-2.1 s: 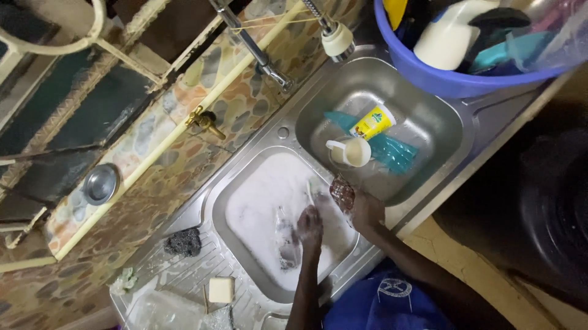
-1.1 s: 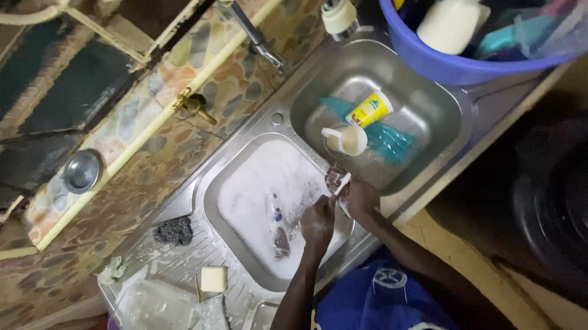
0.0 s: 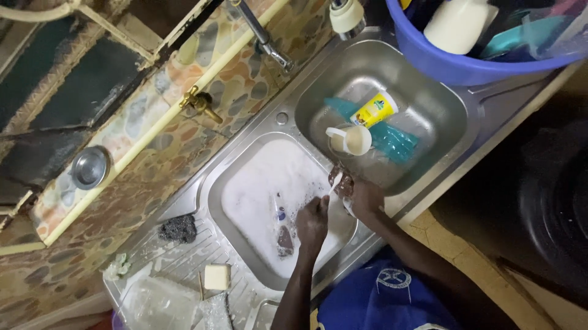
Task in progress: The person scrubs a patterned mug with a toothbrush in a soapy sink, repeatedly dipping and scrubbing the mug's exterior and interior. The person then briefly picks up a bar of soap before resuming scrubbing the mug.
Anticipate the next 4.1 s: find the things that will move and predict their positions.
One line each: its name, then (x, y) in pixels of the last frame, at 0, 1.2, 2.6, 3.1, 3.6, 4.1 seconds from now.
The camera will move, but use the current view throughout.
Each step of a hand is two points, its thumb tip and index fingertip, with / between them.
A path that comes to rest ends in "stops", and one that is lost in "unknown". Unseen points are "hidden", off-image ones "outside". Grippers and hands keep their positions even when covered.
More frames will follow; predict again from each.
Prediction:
white toothbrush: (333, 188) (332, 197) (329, 177) stops
left hand: (327, 196)/(326, 211) (327, 204)/(333, 222) (326, 185)/(323, 204) (329, 180)/(329, 198) (328, 184)/(326, 203) (327, 186)/(326, 204)
right hand: (355, 195)/(357, 187) (355, 178)/(356, 184) (356, 183)/(356, 190) (349, 174)/(350, 183) (352, 179)/(354, 186) (358, 183)/(357, 192)

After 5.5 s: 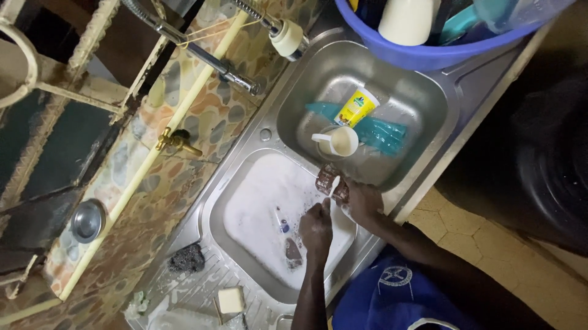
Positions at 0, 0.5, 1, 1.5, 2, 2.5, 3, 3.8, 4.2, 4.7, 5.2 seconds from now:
white toothbrush: (332, 191) (336, 191) (331, 199) (310, 202) (330, 193) (327, 183) (333, 194) (316, 205) (328, 199) (329, 196) (323, 186)
left hand: (329, 202)/(327, 220) (331, 200)/(327, 218) (323, 205)/(323, 224) (308, 207)/(312, 221) (321, 202)/(327, 220) (324, 197)/(320, 214) (329, 203)/(328, 220) (315, 218)/(321, 233) (322, 209)/(327, 228) (325, 204)/(326, 219) (317, 194)/(318, 211)
right hand: (345, 203)/(347, 183) (346, 199)/(350, 190) (345, 200)/(348, 184) (349, 186)/(354, 185) (344, 197)/(350, 193) (348, 200)/(355, 197) (346, 194)/(349, 188) (346, 188)/(351, 188) (346, 177)/(356, 188) (355, 192)/(357, 195) (348, 184)/(355, 192)

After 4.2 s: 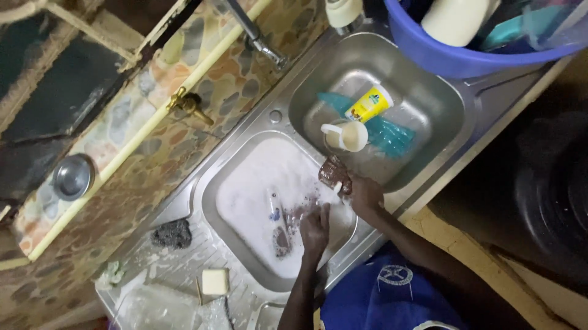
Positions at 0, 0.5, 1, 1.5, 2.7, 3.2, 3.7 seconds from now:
white toothbrush: (334, 194) (335, 191) (330, 181) (301, 199) (342, 186) (340, 190) (332, 190)
left hand: (327, 203)/(328, 223) (330, 199)/(327, 214) (324, 187)/(320, 205) (300, 200)/(310, 212) (336, 198)/(329, 215) (331, 200)/(324, 219) (325, 200)/(318, 220)
right hand: (350, 175)/(358, 188) (358, 192)/(360, 195) (353, 183)/(359, 191) (352, 191)/(362, 193) (345, 200)/(358, 184) (348, 202)/(356, 182) (341, 202)/(351, 188)

